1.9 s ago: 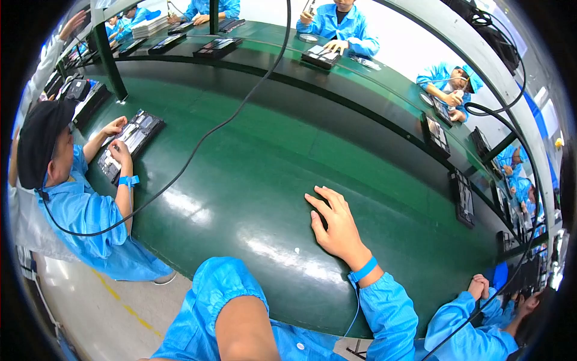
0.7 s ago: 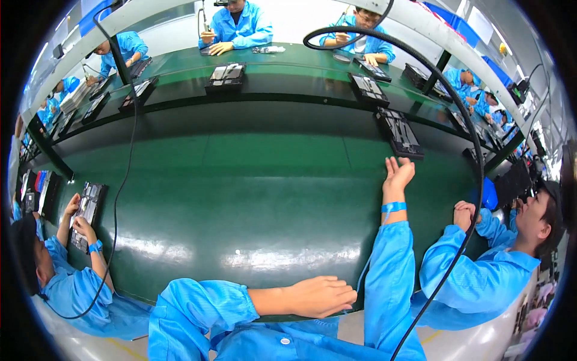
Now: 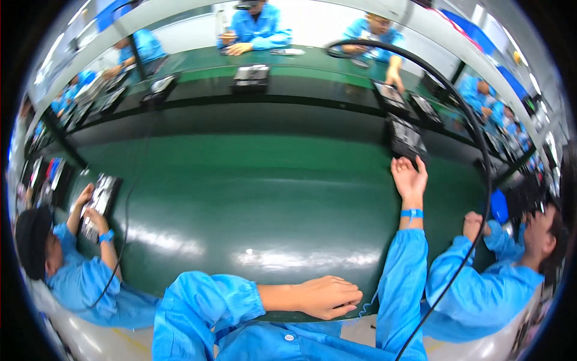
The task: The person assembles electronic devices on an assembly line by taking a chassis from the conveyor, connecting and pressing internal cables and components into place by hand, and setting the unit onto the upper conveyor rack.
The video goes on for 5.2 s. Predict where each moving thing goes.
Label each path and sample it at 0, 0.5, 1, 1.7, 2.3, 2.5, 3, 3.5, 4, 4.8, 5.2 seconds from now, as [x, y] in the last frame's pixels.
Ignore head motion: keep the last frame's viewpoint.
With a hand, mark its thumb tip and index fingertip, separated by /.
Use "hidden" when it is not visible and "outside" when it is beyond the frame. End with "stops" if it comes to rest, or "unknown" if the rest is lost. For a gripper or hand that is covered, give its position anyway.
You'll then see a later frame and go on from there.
open black tablet chassis with ribbon cables: [407, 138] [321, 186] [274, 272] [282, 270] [267, 294] [263, 292] [258, 272] [264, 267] [280, 260] stops
left hand: [354, 309]/[350, 304] [356, 295]/[349, 292] [295, 200]/[294, 196] [286, 226]/[297, 199] [299, 247]/[311, 213] [298, 248]/[311, 214] [287, 248]/[305, 218] [282, 250]/[309, 211] [280, 250]/[314, 216] [281, 243]/[307, 204] [281, 244]/[305, 204]
right hand: [420, 157]/[409, 160] [356, 194]/[343, 206] [346, 325]/[321, 319] [318, 225]/[308, 209] [325, 238]/[327, 232] [324, 239]/[327, 234] [312, 239]/[316, 237] [314, 234]/[312, 232] [313, 236]/[310, 232] [312, 247]/[309, 244] [315, 254]/[316, 250]

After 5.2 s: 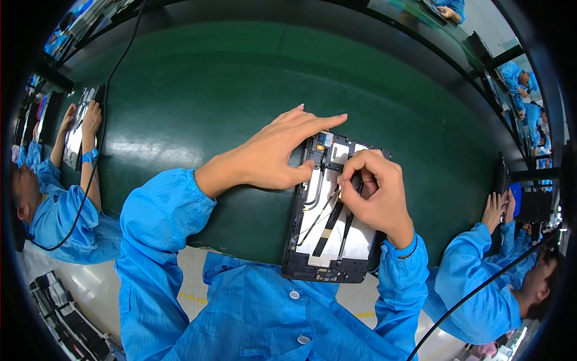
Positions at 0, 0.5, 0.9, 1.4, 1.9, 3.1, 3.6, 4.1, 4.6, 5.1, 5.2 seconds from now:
left hand: [303, 167]/[344, 119] [287, 178]/[305, 165] [296, 194]/[310, 170] [318, 239]/[313, 175] [309, 201]/[314, 171] [302, 230]/[340, 227] [335, 237]/[361, 210] [338, 244]/[370, 207] [349, 241]/[358, 206] [347, 235]/[361, 204] [344, 237]/[358, 205]
right hand: [346, 188]/[349, 184] [347, 189]/[351, 188] [347, 192]/[351, 190] [370, 185]/[375, 182] [385, 179]/[388, 174] [384, 187]/[388, 179] [381, 190]/[383, 178] [378, 190]/[378, 176] [365, 159]/[377, 143] [362, 157]/[366, 141] [369, 159]/[375, 129]

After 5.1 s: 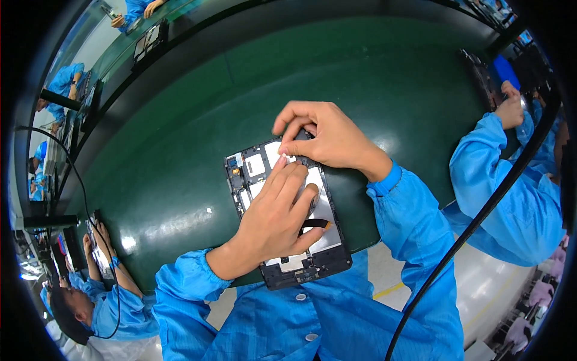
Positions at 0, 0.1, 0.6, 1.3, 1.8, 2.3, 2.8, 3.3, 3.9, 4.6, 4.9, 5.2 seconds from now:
open black tablet chassis with ribbon cables: [287, 210] [289, 208] [278, 199] [263, 186] [258, 198] [263, 221] [257, 233] [139, 203] [197, 241] [147, 234] [150, 224] [148, 230]
left hand: [321, 227]/[312, 193] [320, 231]/[310, 195] [319, 242]/[313, 202] [326, 248]/[315, 204] [323, 243]/[311, 202] [301, 267]/[293, 235] [305, 270]/[330, 252] [191, 217]/[196, 191] [277, 284]/[281, 270] [216, 231]/[205, 219] [216, 233]/[206, 219] [217, 241]/[205, 222]
right hand: [286, 150]/[281, 132] [294, 147]/[282, 116] [305, 170]/[277, 137] [310, 170]/[279, 124] [308, 170]/[275, 141] [303, 160]/[277, 137] [301, 152]/[285, 121] [302, 113]/[301, 80] [295, 138]/[281, 114] [303, 143]/[286, 117] stops

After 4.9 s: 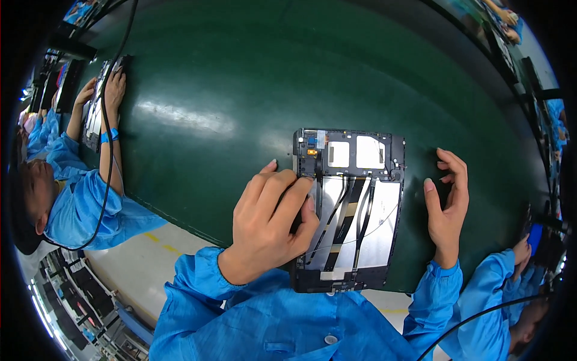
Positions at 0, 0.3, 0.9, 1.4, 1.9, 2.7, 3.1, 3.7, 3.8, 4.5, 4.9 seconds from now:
open black tablet chassis with ribbon cables: [348, 209] [347, 208] [330, 174] [196, 48] [100, 111] stops
left hand: [302, 201]/[309, 182] [302, 212]/[311, 187] [314, 254]/[342, 234] [200, 105]/[188, 79] [370, 290]/[379, 283] [364, 295]/[370, 290] [358, 300]/[364, 295] [356, 292]/[358, 287] [356, 292]/[359, 287] [361, 290]/[368, 283] [361, 290]/[369, 283]
right hand: [428, 183]/[438, 154] [428, 181]/[439, 152] [429, 179]/[441, 148] [424, 182]/[436, 149] [425, 176]/[435, 145] [432, 174]/[438, 147] [426, 180]/[432, 153] [422, 173]/[425, 147] [422, 172]/[424, 147] [430, 166]/[430, 148] [430, 165]/[429, 147]

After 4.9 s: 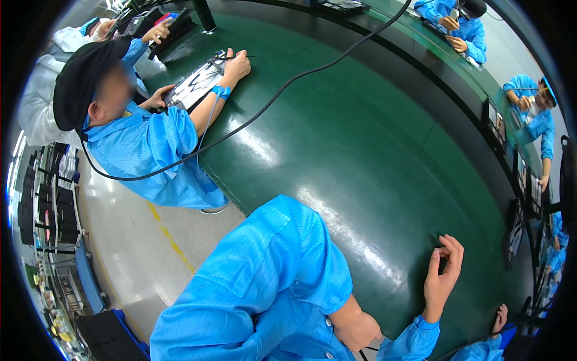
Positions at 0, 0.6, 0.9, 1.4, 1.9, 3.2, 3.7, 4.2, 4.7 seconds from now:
open black tablet chassis with ribbon cables: [514, 233] [514, 233] [514, 233] [514, 233] [517, 235] [410, 303] [418, 282] [412, 271] [410, 270]
left hand: [342, 339]/[350, 337] [341, 339]/[350, 336] [337, 342]/[345, 340] [332, 340]/[335, 338] [334, 344]/[339, 342] [404, 220]/[408, 216] [391, 222]/[392, 218] [369, 238]/[384, 240] [369, 239]/[384, 240]
right hand: [437, 253]/[441, 240] [436, 251]/[439, 237] [437, 257]/[442, 242] [486, 255]/[492, 247] [509, 246]/[501, 236] [442, 276]/[455, 257] [422, 253]/[427, 242] [413, 252]/[420, 252] [412, 258]/[418, 256]

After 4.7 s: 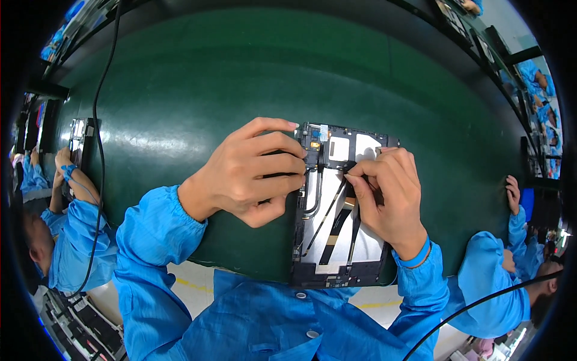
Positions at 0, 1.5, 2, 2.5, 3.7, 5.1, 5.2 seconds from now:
open black tablet chassis with ribbon cables: [343, 206] [344, 206] [343, 206] [349, 210] [364, 222] [377, 225] [378, 223]
left hand: [276, 189]/[295, 181] [280, 188]/[301, 173] [287, 189]/[307, 176] [300, 214]/[305, 173] [325, 228]/[342, 207] [344, 233]/[365, 203] [342, 232]/[364, 203]
right hand: [352, 178]/[357, 174] [354, 180]/[358, 177] [355, 189]/[356, 186] [356, 189]/[356, 185] [390, 168]/[394, 167] [398, 179]/[404, 180] [397, 179]/[403, 180]

